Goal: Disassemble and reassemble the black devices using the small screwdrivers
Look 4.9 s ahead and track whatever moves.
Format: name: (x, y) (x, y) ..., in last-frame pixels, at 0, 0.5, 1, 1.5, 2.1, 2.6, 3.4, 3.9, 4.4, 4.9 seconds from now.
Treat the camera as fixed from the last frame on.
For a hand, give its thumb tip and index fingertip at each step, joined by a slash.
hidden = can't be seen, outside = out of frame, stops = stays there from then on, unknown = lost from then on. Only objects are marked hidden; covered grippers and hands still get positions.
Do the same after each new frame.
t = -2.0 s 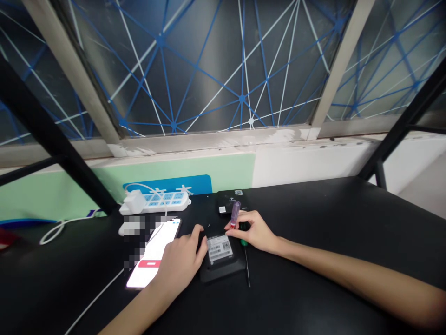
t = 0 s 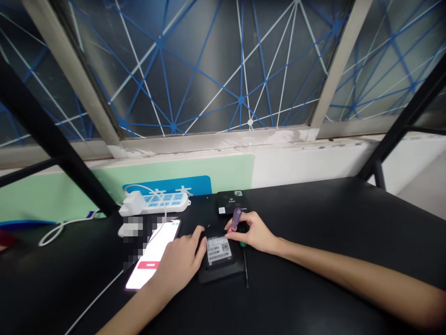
purple and red screwdriver: (236, 221) (234, 215) (237, 214) (245, 219) (246, 219) (248, 222) (247, 219) (247, 221) (242, 218) (233, 221)
left hand: (204, 238)/(205, 233) (204, 238)/(204, 233) (203, 238)/(204, 233) (203, 236)/(204, 229) (206, 238)/(205, 234) (207, 238)/(205, 233) (211, 245)/(207, 240) (209, 242)/(204, 238) stops
right hand: (226, 236)/(227, 231) (227, 230)/(226, 229) (229, 227)/(228, 224) (233, 216)/(232, 221) (242, 206)/(237, 226) (242, 208)/(243, 230) (250, 196)/(249, 209) (246, 199)/(248, 214) (233, 211)/(239, 220) (228, 234)/(231, 226)

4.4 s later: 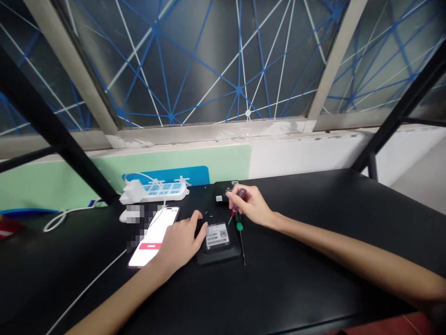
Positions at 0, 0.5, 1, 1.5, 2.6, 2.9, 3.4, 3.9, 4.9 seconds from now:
purple and red screwdriver: (237, 202) (227, 205) (224, 211) (229, 206) (228, 209) (229, 211) (233, 203) (252, 204) (256, 226)
left hand: (204, 223)/(201, 221) (204, 223)/(200, 222) (204, 223)/(200, 222) (205, 223)/(201, 222) (205, 223)/(200, 223) (205, 223)/(201, 222) (205, 223)/(201, 222) (217, 236)/(204, 218) (214, 240)/(208, 223)
right hand: (228, 195)/(234, 204) (223, 215)/(226, 210) (223, 227)/(227, 220) (226, 221)/(225, 220) (224, 222)/(227, 221) (225, 223)/(225, 221) (230, 214)/(227, 217) (245, 193)/(245, 196) (242, 209)/(240, 207)

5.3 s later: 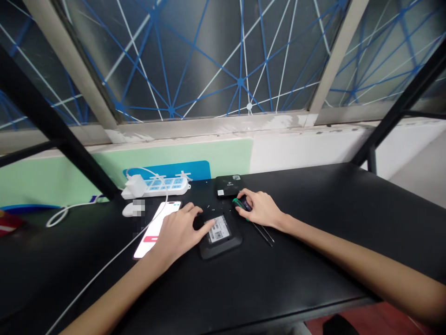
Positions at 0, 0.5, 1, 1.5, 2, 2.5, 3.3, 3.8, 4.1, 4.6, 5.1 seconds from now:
green and black screwdriver: (249, 219) (250, 220) (250, 219) (248, 218) (249, 219) (249, 214) (243, 194) (248, 192) (249, 189) (245, 189) (239, 187)
black device cover with white label: (219, 232) (219, 223) (220, 220) (221, 222) (225, 233) (225, 231) (225, 231) (226, 236) (226, 231) stops
left hand: (214, 222)/(204, 214) (218, 244)/(213, 205) (218, 239)/(212, 198) (218, 243)/(211, 204) (221, 254)/(215, 215) (222, 250)/(216, 213) (222, 247)/(212, 211) (222, 256)/(214, 216) (222, 248)/(213, 211) stops
right hand: (238, 208)/(240, 200) (240, 207)/(240, 200) (240, 207)/(237, 198) (241, 205)/(241, 198) (241, 205)/(238, 200) (240, 197)/(237, 192) (253, 181)/(255, 177) (258, 178)/(259, 173) (258, 176)/(259, 170) (249, 179)/(251, 164) (233, 193)/(245, 163)

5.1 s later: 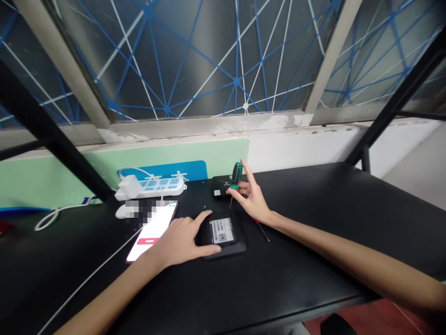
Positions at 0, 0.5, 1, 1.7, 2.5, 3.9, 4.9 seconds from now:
green and black screwdriver: (234, 185) (232, 190) (233, 189) (229, 192) (231, 193) (238, 207) (243, 233)
left hand: (219, 247)/(210, 212) (218, 260)/(212, 212) (219, 266)/(212, 214) (219, 260)/(211, 210) (219, 260)/(210, 212) (219, 253)/(209, 215) (218, 250)/(208, 215)
right hand: (230, 192)/(242, 162) (230, 193)/(236, 165) (231, 194)/(237, 165) (229, 196)/(231, 177) (231, 199)/(235, 184) (233, 197)/(232, 186) (237, 204)/(235, 208)

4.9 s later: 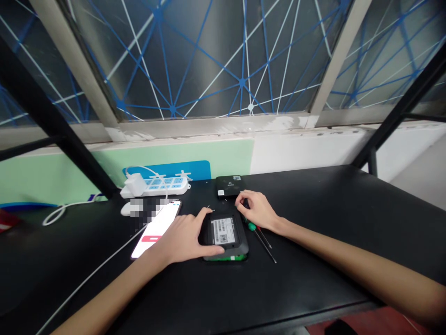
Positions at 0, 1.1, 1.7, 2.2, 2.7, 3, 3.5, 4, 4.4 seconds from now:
black device cover with white label: (224, 232) (222, 231) (225, 197) (225, 190) stops
green circuit board in black base: (226, 258) (221, 258) (224, 240) (221, 235) (220, 234) (220, 233) (222, 233) (223, 232) (222, 227)
left hand: (222, 249)/(212, 214) (202, 213)/(207, 209) (200, 222)/(195, 234) (199, 223)/(191, 235) (198, 222)/(194, 234) stops
right hand: (241, 204)/(239, 208) (232, 260)/(217, 217) (227, 213)/(224, 187) (225, 203)/(227, 185) (233, 222)/(232, 218) (236, 223)/(236, 224) (236, 222)/(235, 221) stops

